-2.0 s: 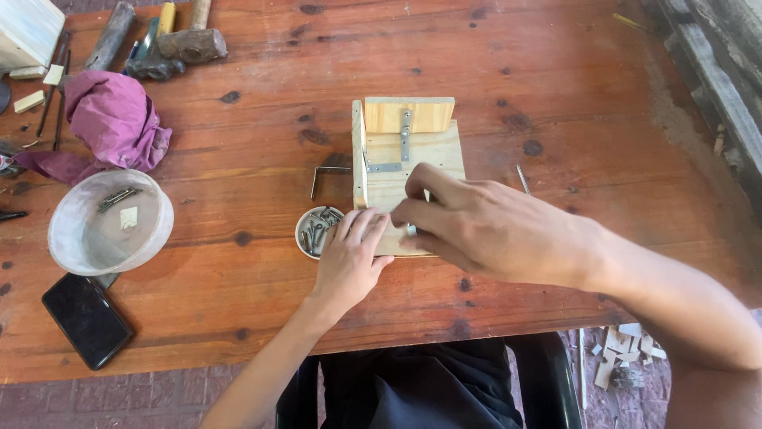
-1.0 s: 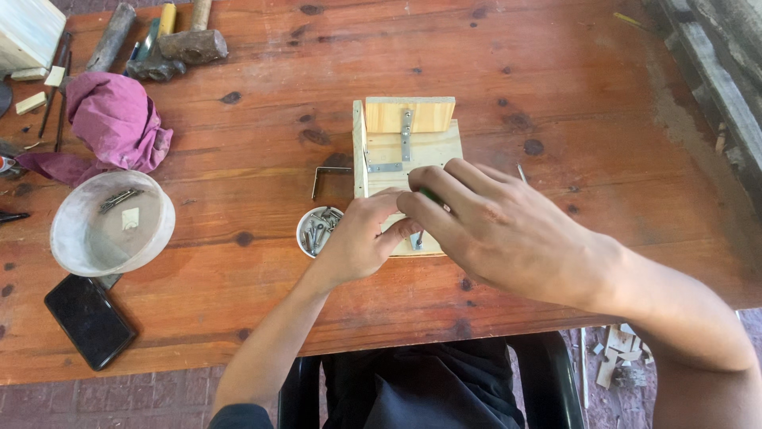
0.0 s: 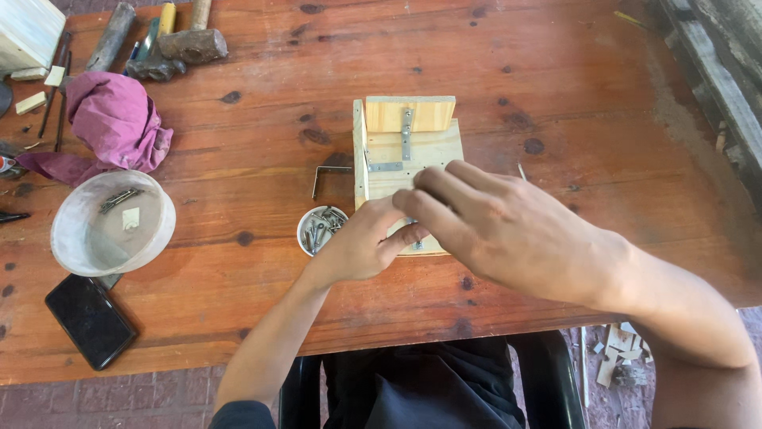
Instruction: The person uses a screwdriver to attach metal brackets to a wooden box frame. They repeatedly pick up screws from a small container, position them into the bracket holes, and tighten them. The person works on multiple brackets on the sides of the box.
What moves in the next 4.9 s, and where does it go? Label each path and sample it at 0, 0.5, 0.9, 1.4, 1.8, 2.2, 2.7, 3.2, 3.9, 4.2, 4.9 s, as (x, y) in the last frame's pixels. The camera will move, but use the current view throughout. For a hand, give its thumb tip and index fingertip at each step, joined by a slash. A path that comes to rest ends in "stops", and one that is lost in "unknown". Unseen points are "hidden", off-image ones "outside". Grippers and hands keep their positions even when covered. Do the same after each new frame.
green and black handled screwdriver: hidden hidden hidden hidden hidden (494, 196) hidden (473, 202) (474, 206) (463, 209) (449, 212)
metal L bracket: (418, 243) (418, 243) (418, 243) (418, 243) (418, 243) (418, 243) (418, 243) (404, 206) (406, 208) (404, 226) (404, 226)
left hand: (431, 230)/(430, 226) (432, 235)/(437, 220) (442, 246)/(441, 213) (438, 244)/(435, 221) (439, 240)/(438, 214) (427, 249)/(424, 220) (420, 247)/(417, 239) (432, 241)/(414, 241) (426, 238)/(416, 236) (370, 231)/(370, 227) (345, 238)/(346, 230)
right hand: (430, 222)/(414, 201) (429, 233)/(426, 208) (409, 232)/(426, 200) (413, 231)/(429, 198) (415, 232)/(428, 209) (489, 194)/(503, 183) (492, 167)/(492, 159) (465, 187)/(467, 183) (464, 191)/(464, 185) (462, 189)/(468, 179) (464, 183)/(469, 179)

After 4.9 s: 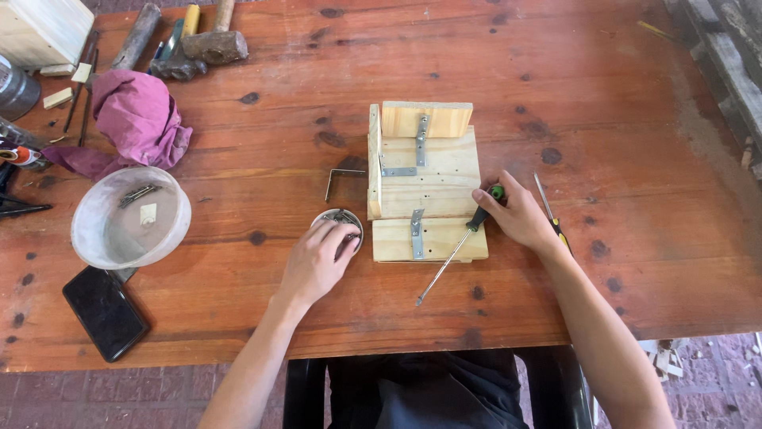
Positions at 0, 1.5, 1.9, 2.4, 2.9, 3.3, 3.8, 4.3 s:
green and black handled screwdriver: (470, 229) (507, 244) (496, 240) stops
metal L bracket: (417, 234) (339, 202) (351, 173) (348, 173) (345, 174) (339, 175) (331, 177) (331, 177)
left hand: (358, 244)/(359, 236) (323, 205)/(340, 203) (341, 182)/(344, 164) (337, 180)/(335, 169) (334, 182)/(332, 177) (352, 194)/(353, 186) (394, 217)/(388, 183) (378, 210)/(373, 187)
right hand: (479, 193)/(484, 189) (488, 194)/(504, 191) (488, 194)/(501, 190) (488, 195)/(501, 191) (487, 194)/(502, 189) (487, 192)/(504, 185) (468, 200)/(477, 188) (445, 209)/(447, 198)

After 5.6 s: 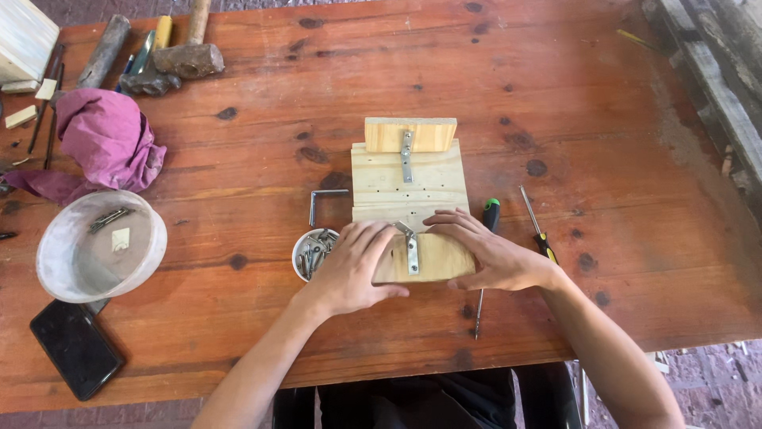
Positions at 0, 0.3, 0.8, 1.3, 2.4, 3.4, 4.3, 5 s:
green and black handled screwdriver: (487, 244) (487, 244) (490, 249) (514, 209) (425, 208) (421, 225) stops
right hand: (449, 287)/(434, 234) (455, 276)/(446, 224) (473, 218)/(494, 223) (519, 193)/(531, 167) (410, 187)/(416, 162) (441, 214)/(427, 202) (409, 206)/(429, 173) (405, 196)/(420, 149)

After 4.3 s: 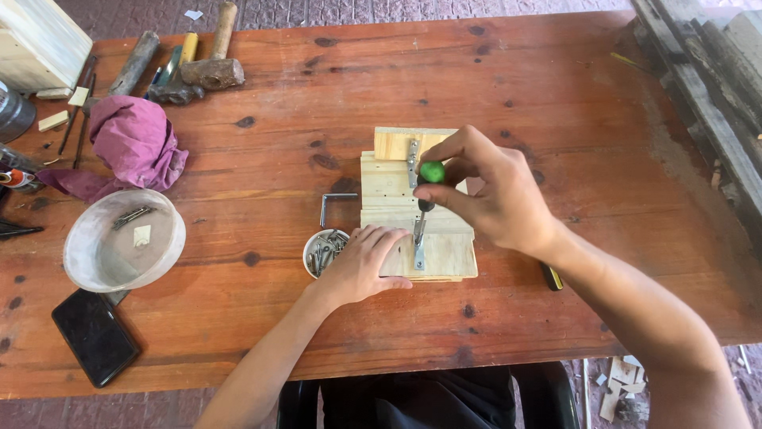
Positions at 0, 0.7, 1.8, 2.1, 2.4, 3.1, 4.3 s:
small wooden panel with bracket: (419, 253) (419, 252) (419, 253) (421, 253) (420, 260) (428, 269) (416, 251)
left hand: (412, 287)/(407, 234) (408, 289)/(406, 236) (413, 287)/(408, 235) (416, 282)/(407, 223) (433, 219)/(436, 209) (435, 211)/(428, 211) (361, 249)/(368, 220)
right hand: (417, 196)/(435, 166) (415, 184)/(428, 143) (443, 197)/(421, 173) (436, 185)/(408, 168) (423, 188)/(404, 166) (407, 187)/(451, 182) (438, 202)/(422, 181)

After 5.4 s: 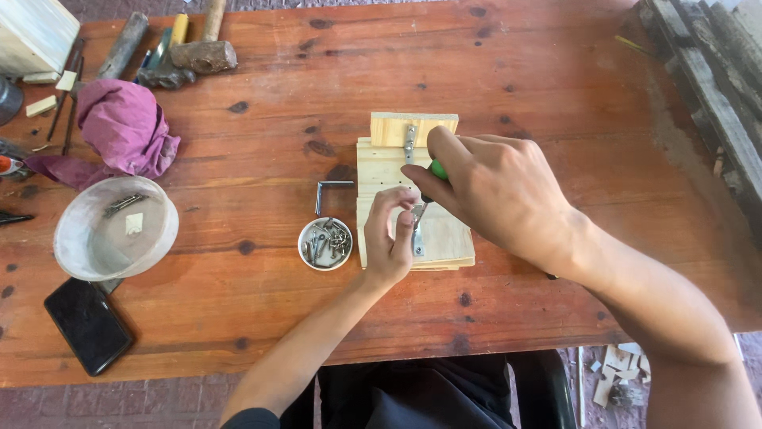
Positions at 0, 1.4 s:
left hand: (407, 214)/(416, 194) (425, 215)/(421, 202)
right hand: (410, 170)/(457, 171) (421, 177)/(434, 164)

